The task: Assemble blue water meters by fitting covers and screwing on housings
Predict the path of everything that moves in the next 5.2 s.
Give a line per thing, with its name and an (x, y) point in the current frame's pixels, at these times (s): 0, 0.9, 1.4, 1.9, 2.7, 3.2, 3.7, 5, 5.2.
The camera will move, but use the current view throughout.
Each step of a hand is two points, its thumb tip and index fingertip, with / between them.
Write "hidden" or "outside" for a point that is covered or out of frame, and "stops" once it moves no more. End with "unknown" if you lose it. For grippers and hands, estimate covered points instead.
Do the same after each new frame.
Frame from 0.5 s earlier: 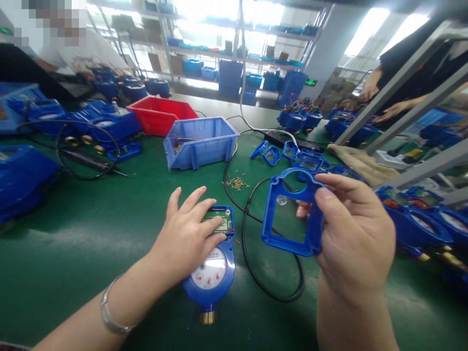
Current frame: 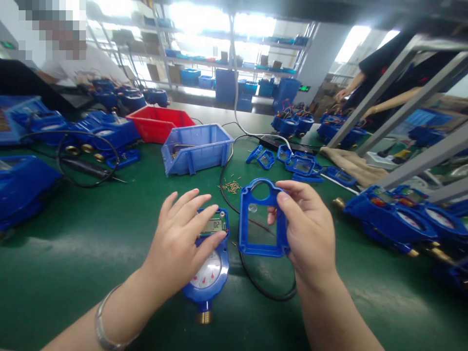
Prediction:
blue plastic meter cover with clear window: (263, 220) (243, 243) (223, 209) (208, 212) (211, 202) (207, 204) stops
left hand: (221, 229)/(217, 209) (239, 259)/(232, 190) (209, 210)/(193, 174) (164, 196)/(193, 202) (169, 225)/(177, 221) (176, 221)/(184, 214) (183, 223)/(189, 215) (185, 217)/(188, 213) (186, 214)/(189, 217)
right hand: (278, 191)/(276, 184) (253, 208)/(249, 204) (248, 221)/(211, 205) (205, 233)/(214, 196) (212, 213)/(218, 191) (208, 218)/(216, 193) stops

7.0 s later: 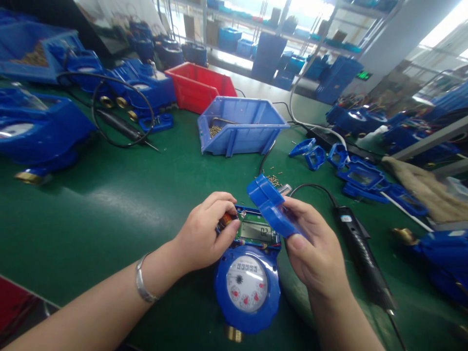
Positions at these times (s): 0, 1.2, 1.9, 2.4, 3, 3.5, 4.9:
blue plastic meter cover with clear window: (275, 209) (251, 229) (250, 229) (253, 227) (253, 229) (252, 231) (249, 230)
left hand: (234, 218)/(237, 216) (241, 239)/(244, 219) (232, 236)/(244, 214) (243, 243)/(232, 201) (251, 236)/(241, 209) stops
right hand: (289, 232)/(283, 199) (248, 254)/(252, 220) (253, 250)/(250, 220) (256, 249)/(250, 221) (256, 253)/(251, 226) (262, 264)/(252, 227) (267, 201)/(257, 210)

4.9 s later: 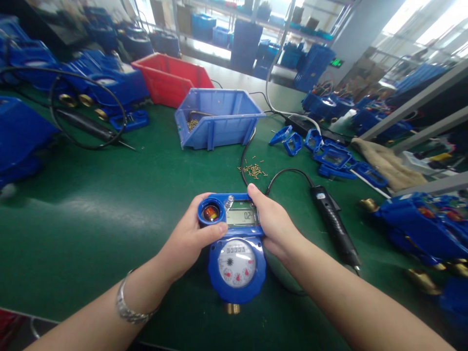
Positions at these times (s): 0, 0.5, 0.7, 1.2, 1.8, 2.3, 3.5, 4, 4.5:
blue plastic meter cover with clear window: (231, 214) (232, 214) (232, 217) (232, 278) hidden hidden hidden hidden hidden
blue water meter with brass fittings: (235, 253) (237, 255) (235, 258) (231, 237) (222, 240) (224, 231) (210, 222) stops
small brass screw: hidden hidden hidden hidden hidden hidden (253, 231) (241, 220) (237, 207)
left hand: (230, 221)/(221, 198) (230, 221)/(231, 209) (233, 233)/(236, 210) (207, 247)/(221, 222) (201, 217)/(224, 230) (214, 231)/(227, 226) (201, 221)/(211, 223) (203, 222)/(210, 224) (204, 218)/(209, 221)
right hand: (246, 186)/(239, 196) (247, 187)/(236, 194) (250, 185)/(239, 195) (256, 249)/(244, 215) (249, 264)/(237, 245) (278, 253)/(258, 242) (257, 232)/(256, 231) (240, 220)/(243, 220) (234, 208)/(240, 200)

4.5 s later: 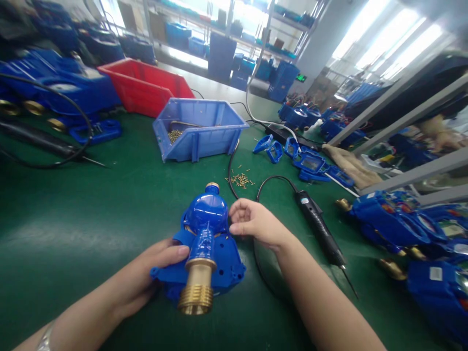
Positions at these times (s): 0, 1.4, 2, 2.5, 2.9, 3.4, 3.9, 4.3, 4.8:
blue water meter with brass fittings: (203, 249) (203, 245) (203, 246) (202, 243) (202, 237) (195, 232) (198, 239) (209, 259) (210, 254)
black corded electric screwdriver: (320, 228) (320, 228) (320, 228) (320, 228) (320, 228) (320, 228) (320, 228) (330, 217) (371, 203)
small brass screw: hidden hidden hidden (246, 187) (244, 263) hidden hidden hidden hidden
left hand: (195, 245)/(201, 246) (194, 246)/(207, 244) (194, 247)/(207, 246) (193, 246)/(204, 246) (194, 247)/(201, 235) (188, 253)/(184, 233) (194, 258)/(191, 234) (201, 263)/(211, 250) (203, 255)/(216, 251)
right hand: (226, 224)/(231, 215) (244, 267)/(241, 266) (239, 278)/(242, 258) (242, 183)/(244, 187) (246, 264)/(249, 261) (203, 288)/(202, 295) (298, 226)/(300, 220) (317, 212)/(331, 200) (368, 190)/(387, 161)

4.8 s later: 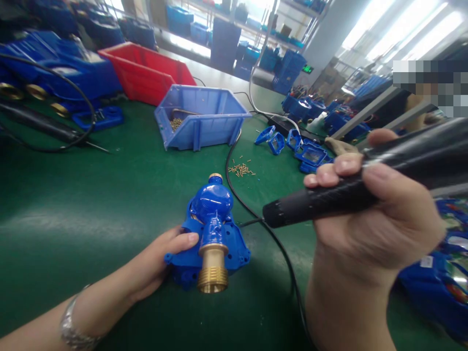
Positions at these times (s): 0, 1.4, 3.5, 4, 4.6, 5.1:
blue water meter with brass fittings: (211, 234) (210, 235) (210, 248) (209, 248) (211, 244) (208, 238)
black corded electric screwdriver: (366, 181) (291, 162) hidden (296, 312) hidden hidden
left hand: (204, 233)/(217, 232) (201, 236)/(214, 230) (205, 242)/(217, 232) (201, 243)/(215, 234) (206, 243)/(213, 230) (208, 245)/(217, 229)
right hand: (363, 166)/(384, 137) (250, 181)/(260, 152) unknown

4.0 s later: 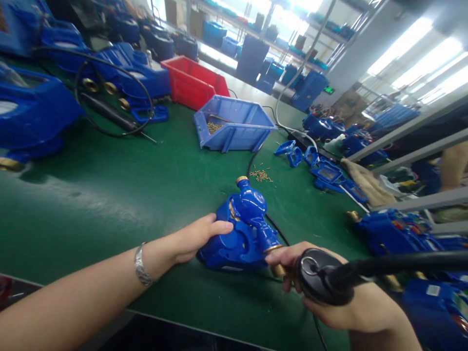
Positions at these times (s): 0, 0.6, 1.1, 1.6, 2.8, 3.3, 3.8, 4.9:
black corded electric screwdriver: (320, 275) (346, 217) (321, 205) (336, 202) hidden (341, 233) (350, 217) (316, 178)
small brass screw: hidden hidden hidden hidden (255, 169) (245, 223) (244, 224) hidden
left hand: (237, 226)/(240, 224) (240, 227)/(237, 222) (242, 228)/(242, 220) (239, 228)/(239, 227) (254, 170)/(254, 171) (239, 221)/(243, 227) (241, 217)/(242, 207) (246, 246)/(239, 222)
right hand: (335, 269)/(339, 236) (345, 212)/(364, 171) (282, 210)/(298, 191) (284, 216)/(295, 187) unknown

